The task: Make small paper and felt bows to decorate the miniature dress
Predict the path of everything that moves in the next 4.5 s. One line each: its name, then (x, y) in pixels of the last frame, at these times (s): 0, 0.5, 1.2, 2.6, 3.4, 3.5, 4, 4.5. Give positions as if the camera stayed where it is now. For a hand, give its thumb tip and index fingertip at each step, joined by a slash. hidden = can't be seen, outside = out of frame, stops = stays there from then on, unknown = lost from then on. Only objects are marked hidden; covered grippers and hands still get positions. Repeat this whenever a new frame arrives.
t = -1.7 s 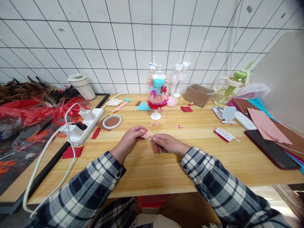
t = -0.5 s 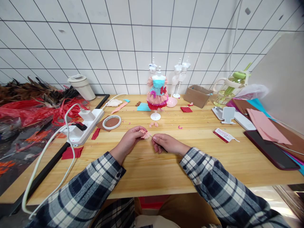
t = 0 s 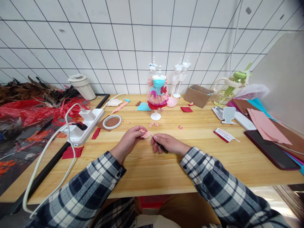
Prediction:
pink paper bow piece: (146, 134) (146, 135) (146, 136) (152, 135) (152, 141) (153, 139) (152, 134) (152, 137)
small black-handled snips: (160, 145) (159, 145) (159, 144) (162, 128) (160, 133) (161, 131) stops
left hand: (146, 134)/(146, 131) (147, 134)/(147, 132) (147, 135)/(147, 133) (153, 138)/(152, 134) (155, 141)/(153, 144) (155, 140)/(154, 141) (154, 135)/(153, 136) (154, 138)/(152, 139)
right hand: (152, 136)/(153, 145) (152, 137)/(152, 145) (152, 137)/(154, 146) (153, 134)/(155, 134) (151, 137)/(152, 136) (152, 135)/(155, 134) stops

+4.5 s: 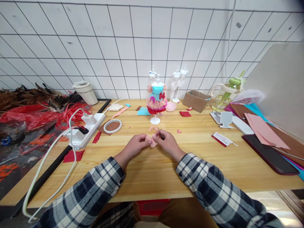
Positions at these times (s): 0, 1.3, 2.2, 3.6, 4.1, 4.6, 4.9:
pink paper bow piece: (152, 141) (144, 129) stops
small black-handled snips: (161, 134) (153, 148) stops
left hand: (153, 141)/(152, 143) (144, 133)/(144, 133) stops
right hand: (153, 137)/(155, 138) (148, 143)/(149, 146) (148, 144)/(150, 146) stops

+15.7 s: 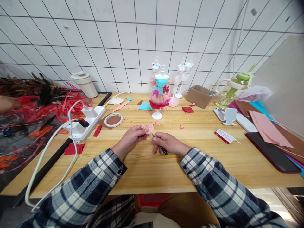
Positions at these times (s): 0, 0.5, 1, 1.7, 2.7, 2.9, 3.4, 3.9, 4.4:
small black-handled snips: (160, 145) (161, 145) (161, 144) (162, 130) (159, 141) (158, 144) stops
left hand: (150, 131)/(148, 131) (150, 131)/(149, 131) (149, 130)/(147, 130) (155, 137)/(155, 132) (148, 129)/(148, 129) (147, 129)/(147, 128) (148, 129)/(148, 129) stops
right hand: (151, 139)/(155, 143) (151, 138)/(156, 143) (152, 138)/(157, 141) (155, 135)/(157, 136) (155, 130)/(154, 137) (151, 135)/(154, 140) (149, 137)/(152, 141) stops

